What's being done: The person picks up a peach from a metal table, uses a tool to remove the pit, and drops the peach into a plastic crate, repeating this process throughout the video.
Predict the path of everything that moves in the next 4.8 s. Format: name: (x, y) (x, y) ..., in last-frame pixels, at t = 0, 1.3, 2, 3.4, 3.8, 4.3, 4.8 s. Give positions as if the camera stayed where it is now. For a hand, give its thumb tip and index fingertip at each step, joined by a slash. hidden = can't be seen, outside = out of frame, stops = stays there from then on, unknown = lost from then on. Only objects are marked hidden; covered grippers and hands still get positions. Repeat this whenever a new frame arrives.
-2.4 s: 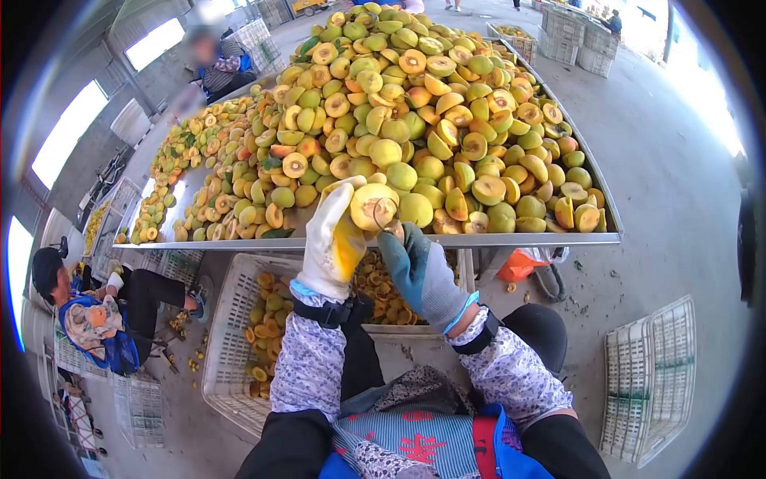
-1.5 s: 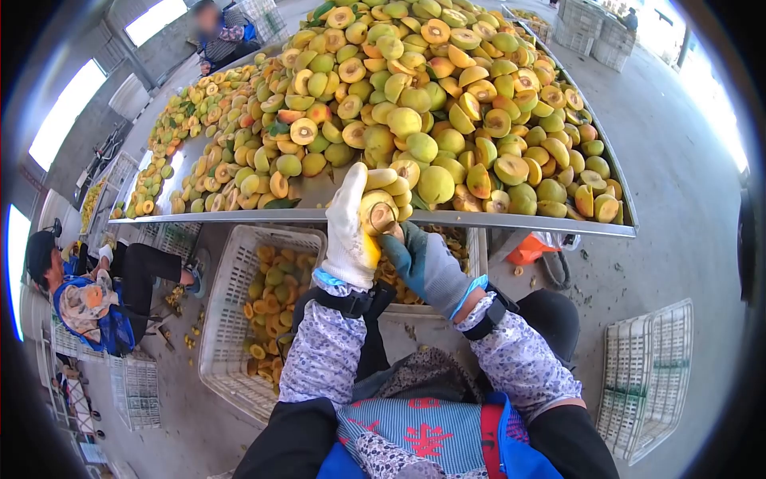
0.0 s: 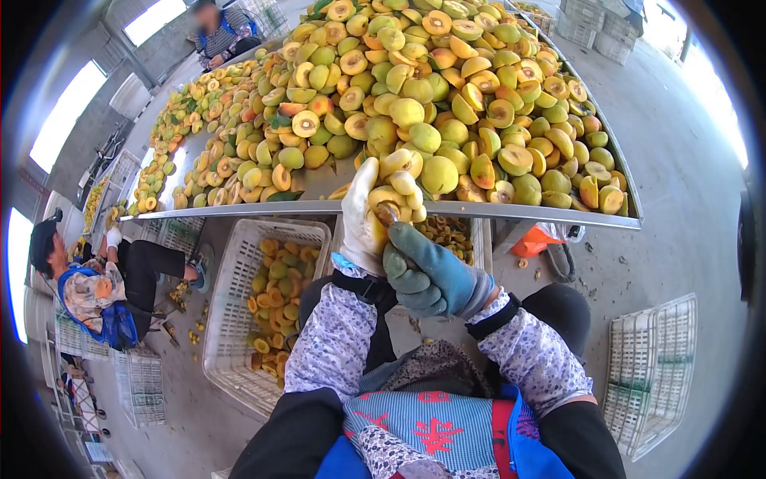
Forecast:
metal loop pitting tool: (390, 219) (404, 237) (437, 197) (392, 222) (386, 229) (384, 237) hidden
yellow peach half: hidden (340, 164) (404, 171) (382, 212) (390, 207) (372, 201) hidden
left hand: (362, 159)/(397, 153) (345, 158)/(341, 160) (390, 154)/(404, 143) (367, 169)/(405, 172) (376, 164)/(409, 176) (339, 163)/(370, 152) (244, 236)/(230, 229)
right hand: (396, 230)/(402, 273) (399, 246)/(411, 245) (416, 205)/(418, 196) (388, 234)/(389, 237) (392, 223)/(396, 271) (392, 245)/(397, 278) (414, 263)/(429, 261)

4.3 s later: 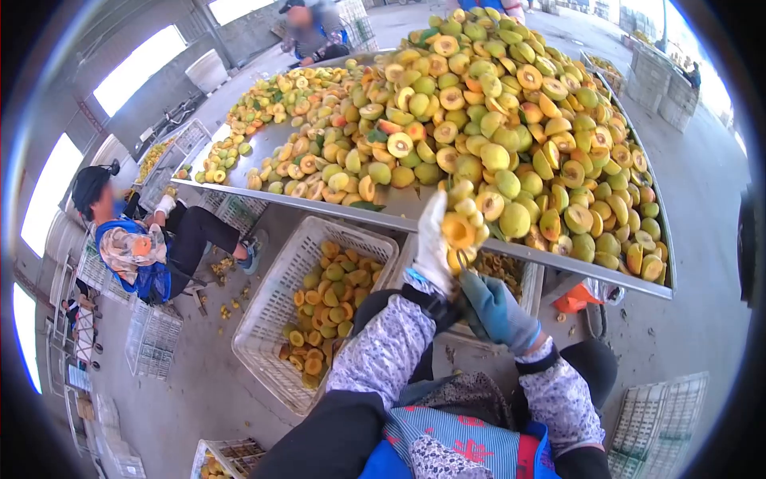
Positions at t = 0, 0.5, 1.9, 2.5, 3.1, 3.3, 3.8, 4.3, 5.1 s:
metal loop pitting tool: (463, 263) hidden hidden hidden hidden hidden (495, 217) (541, 215) (488, 241)
red-blushed peach half: hidden hidden hidden hidden hidden hidden hidden (509, 217) (472, 220)
left hand: (438, 191)/(465, 187) (331, 232)/(315, 222) outside/(552, 474) (552, 428)/(579, 403) (415, 121)/(390, 103) (405, 156)/(397, 123) (473, 166)/(455, 135) (472, 198)/(475, 194) (465, 215)/(464, 187)
right hand: (469, 271)/(465, 302) (478, 292)/(491, 294) (472, 308)/(481, 305) (460, 308)/(467, 305) (466, 309)/(478, 309) (462, 309)/(473, 308) (484, 228)/(475, 243) (519, 219)/(513, 232) (486, 248)/(489, 248)

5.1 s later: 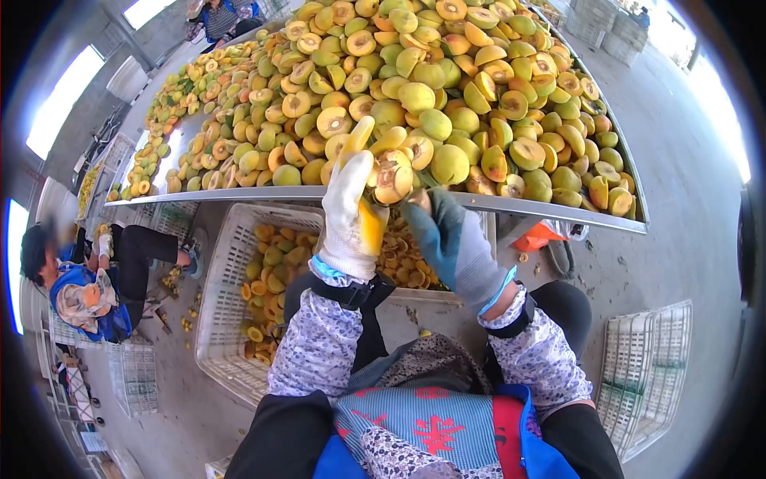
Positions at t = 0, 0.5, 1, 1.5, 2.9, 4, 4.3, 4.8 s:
metal loop pitting tool: (418, 196) (397, 206) (394, 216) (399, 227) (496, 182) (463, 221) (454, 226) (426, 224)
red-blushed peach half: (391, 176) (388, 190) (398, 202) (408, 205) (454, 193) (355, 210) hidden hidden
yellow-green peach half: (334, 122) (334, 122) (334, 122) (334, 122) (334, 122) (334, 122) (334, 122) (334, 102)
left hand: (383, 170)/(374, 137) (359, 162)/(367, 140) (369, 150)/(410, 143) (386, 152)/(422, 149) (452, 223)/(447, 194) (357, 217)/(352, 188) (229, 223)/(224, 192) (350, 129)/(341, 107)
right hand: (417, 207)/(421, 204) (390, 220)/(390, 219) (403, 222)/(400, 272) (407, 238)/(410, 278) (466, 194)/(464, 194) (463, 235)/(469, 228) (453, 237)/(463, 233) (426, 238)/(437, 233)

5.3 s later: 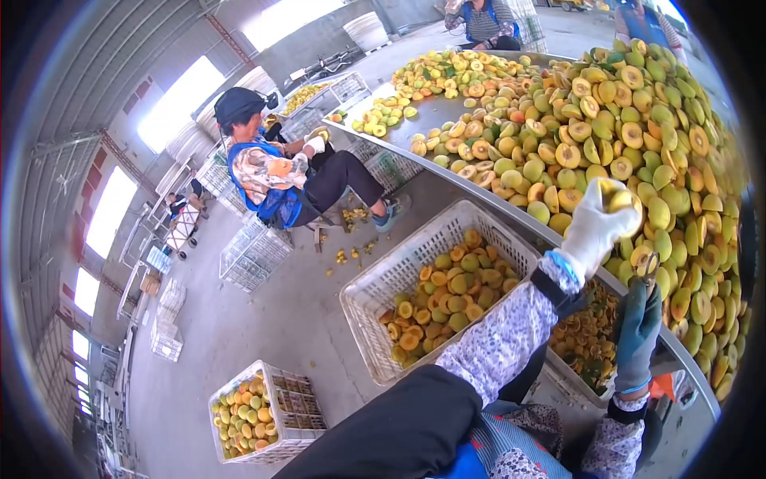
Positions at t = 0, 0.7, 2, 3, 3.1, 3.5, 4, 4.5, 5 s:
metal loop pitting tool: (646, 268) (627, 256) (604, 284) (609, 298) (608, 291) (610, 303) (619, 301) (625, 294) (632, 287)
yellow-green peach half: (619, 200) (622, 241) (625, 268) (629, 289) (631, 288) (630, 299) (640, 299) (567, 233) hidden
left hand: (637, 212)/(625, 188) (617, 236)/(622, 220) (614, 231)/(623, 251) (628, 239)/(630, 271) (626, 238)/(631, 269) (640, 257)/(633, 292) (631, 242)/(637, 276) (532, 186)/(548, 192) (566, 198)/(551, 187)
right hand: (639, 289)/(629, 286) (621, 270)/(616, 275) (600, 292)/(586, 305) (606, 300)/(586, 331) (607, 300)/(587, 332) (610, 306)/(594, 340) (618, 307)/(595, 342) (605, 338)/(610, 344) (599, 330)/(603, 334)

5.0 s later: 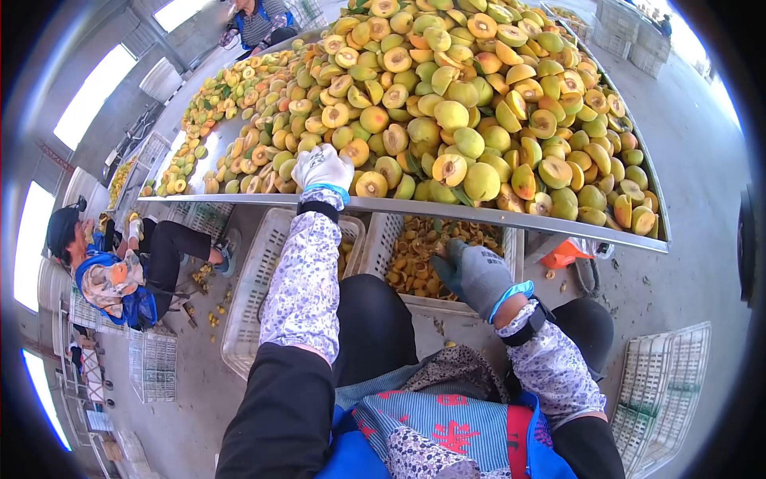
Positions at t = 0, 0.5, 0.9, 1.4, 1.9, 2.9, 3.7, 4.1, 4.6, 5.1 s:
metal loop pitting tool: (434, 207) (438, 196) (427, 203) (414, 223) (421, 227) (430, 233) (442, 247) (439, 246) (433, 241) (443, 252)
yellow peach half: hidden (401, 173) (415, 192) (410, 208) (418, 212) (432, 222) (439, 228) (441, 229) (432, 230) (445, 232)
left hand: (345, 157)/(327, 155) (392, 141)/(409, 142) (386, 158)/(423, 152) (395, 165)/(424, 183) (397, 171)/(426, 183) (429, 178)/(460, 200) (434, 181)/(465, 203) (433, 183)/(466, 204) (430, 185)/(464, 207) (436, 188)/(470, 203)
right hand: (439, 259)/(449, 259) (433, 219)/(439, 221) (426, 221)/(437, 219) (408, 237)/(408, 247) (414, 240)/(410, 262) (435, 239)/(430, 283) (431, 245)/(433, 277) (436, 248)/(436, 283) stops

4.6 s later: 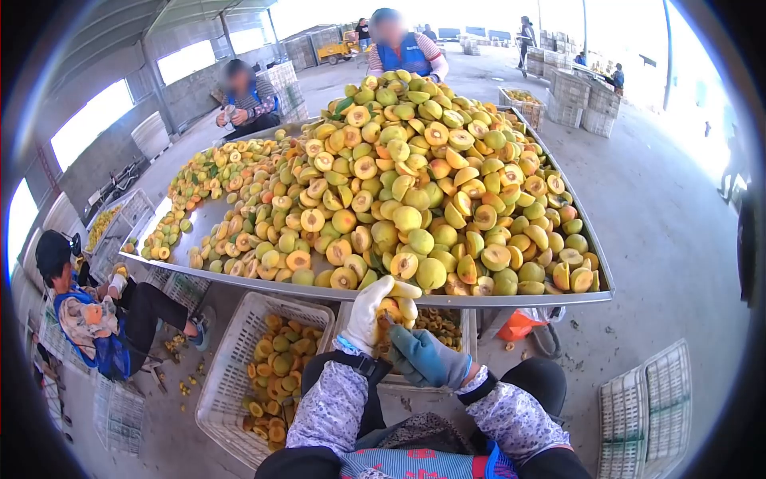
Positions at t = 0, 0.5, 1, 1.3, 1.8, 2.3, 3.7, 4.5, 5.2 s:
metal loop pitting tool: (390, 321) (400, 330) (388, 327) (397, 323) (397, 317) hidden (398, 290) (394, 300) (388, 307)
yellow peach half: (389, 313) (400, 314) (392, 314) (365, 290) (391, 304) hidden hidden hidden hidden
yellow peach half: (343, 279) (343, 279) (343, 279) (343, 279) (343, 279) (343, 279) (385, 280) (385, 292) (384, 296)
left hand: (387, 278)/(414, 294) (391, 280)/(419, 290) (388, 277)/(417, 291) (347, 260)/(371, 252) (370, 268)/(402, 265) (266, 264)/(271, 257) (373, 263)/(383, 249) (365, 265)/(385, 250) (365, 261)/(388, 256)
right hand: (394, 326)/(393, 359) (393, 330)/(398, 360) (391, 328)/(393, 360) (394, 330)/(392, 342) (391, 332)/(393, 339) (423, 334)/(434, 336) (396, 303)/(404, 304) (390, 312)/(388, 314) (385, 315)/(380, 332)

